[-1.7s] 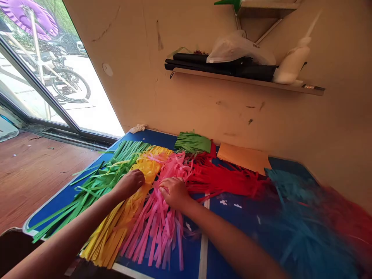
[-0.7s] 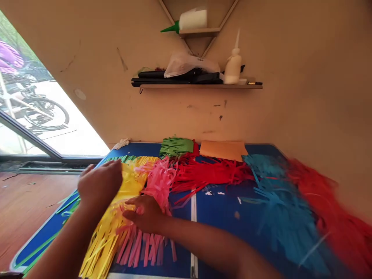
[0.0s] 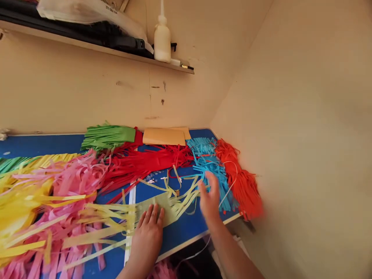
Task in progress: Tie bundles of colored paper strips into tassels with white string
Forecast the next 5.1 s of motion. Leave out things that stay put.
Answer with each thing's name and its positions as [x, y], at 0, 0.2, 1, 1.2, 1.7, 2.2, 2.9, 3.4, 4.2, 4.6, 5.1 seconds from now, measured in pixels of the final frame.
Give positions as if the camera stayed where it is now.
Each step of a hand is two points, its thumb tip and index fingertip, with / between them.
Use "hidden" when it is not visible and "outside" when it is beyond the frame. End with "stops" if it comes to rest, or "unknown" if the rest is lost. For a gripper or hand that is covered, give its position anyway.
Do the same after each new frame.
yellow fringed paper sheet: [152, 211] [152, 207] [159, 206] [159, 208] [161, 206] [159, 207] [158, 205] [158, 202] stops
left hand: [154, 222]/[163, 208] [157, 223]/[166, 210] [148, 205]/[144, 216] [147, 207]/[142, 216] [147, 206]/[148, 205] [144, 216]/[148, 216] [150, 204]/[144, 213] [151, 208]/[155, 208] [146, 210]/[144, 212] [149, 204]/[143, 211] [150, 206]/[154, 206]
right hand: [196, 183]/[196, 175] [172, 202]/[172, 189] [167, 200]/[173, 204] [166, 201]/[171, 203] [171, 195]/[172, 192] [175, 210]/[168, 206] [169, 199]/[173, 202] [163, 203]/[166, 205] [170, 197]/[173, 197] [171, 195]/[174, 196] [163, 198]/[165, 200]

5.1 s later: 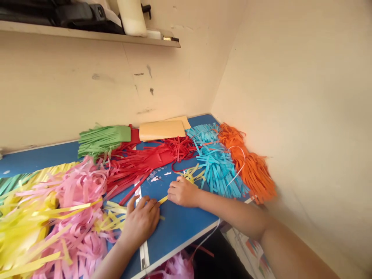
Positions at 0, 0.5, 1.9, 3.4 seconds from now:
yellow fringed paper sheet: [163, 200] [165, 204] [167, 232] [159, 242]
left hand: [157, 207]/[161, 205] [153, 214]/[158, 210] [147, 236]/[161, 225] [157, 223]/[159, 224]
right hand: [169, 197]/[172, 198] [173, 196]/[175, 198] [159, 230]/[164, 235] [162, 220]/[163, 217]

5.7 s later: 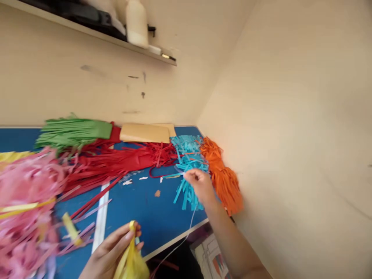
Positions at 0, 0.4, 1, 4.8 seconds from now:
yellow fringed paper sheet: [132, 252] [118, 270] [123, 277] hidden
white string: [192, 217] [169, 206] [169, 208] hidden
left hand: [135, 236]/[131, 226] [121, 239]/[116, 236] [128, 243]/[113, 242] outside
right hand: [186, 173]/[184, 176] [135, 226]/[132, 233] [134, 234]/[133, 231] unknown

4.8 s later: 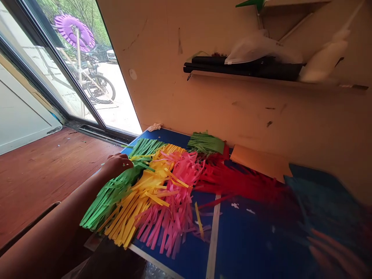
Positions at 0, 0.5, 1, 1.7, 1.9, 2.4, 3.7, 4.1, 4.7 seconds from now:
light green fringed paper sheet: [131, 164] [124, 157] [177, 138] [246, 236] [246, 233] [233, 233] [245, 222] [244, 234] [245, 234]
left hand: [133, 165]/[130, 164] [116, 147]/[111, 149] [187, 137]/[183, 136] [235, 244]/[241, 247] [239, 248]/[245, 250] [197, 249]/[210, 242] [218, 216]/[221, 213] [233, 243]/[230, 249] [236, 226]/[230, 227]

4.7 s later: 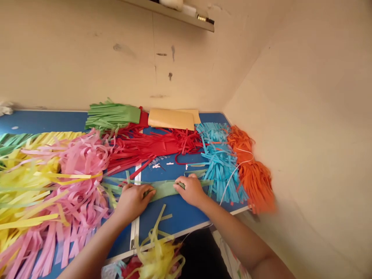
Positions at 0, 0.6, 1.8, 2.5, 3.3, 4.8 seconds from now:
light green fringed paper sheet: [164, 190] [166, 190] [164, 184] [164, 183] [165, 181] [167, 180]
left hand: [154, 189]/[152, 192] [157, 182]/[151, 186] [154, 192]/[158, 190] [157, 179]/[148, 186] [160, 184]/[159, 184] [160, 187]/[162, 185]

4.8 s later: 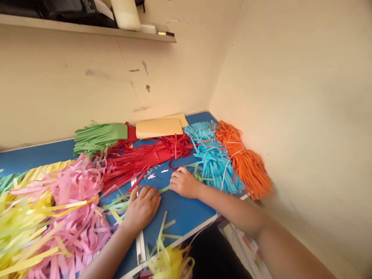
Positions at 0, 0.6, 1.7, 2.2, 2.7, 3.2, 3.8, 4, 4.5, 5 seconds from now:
light green fringed paper sheet: [164, 190] [165, 193] [167, 193] [164, 190] [173, 250] [159, 249] [145, 250] [145, 250] [167, 248] [158, 253]
left hand: [158, 198]/[160, 196] [152, 202]/[156, 201] [162, 195]/[163, 197] [160, 193]/[161, 195] [148, 231]/[161, 220] [154, 231]/[161, 222] [134, 222]/[141, 225] [137, 216]/[145, 216] [159, 224]/[162, 220] [155, 224]/[160, 222]
right hand: [170, 187]/[173, 189] [173, 188]/[174, 190] [169, 188]/[172, 189] [166, 189]/[171, 191] [155, 227]/[161, 227] [152, 228]/[157, 219] [164, 167]/[163, 169] [156, 196]/[153, 198] [163, 208]/[156, 207] [162, 219]/[163, 214]

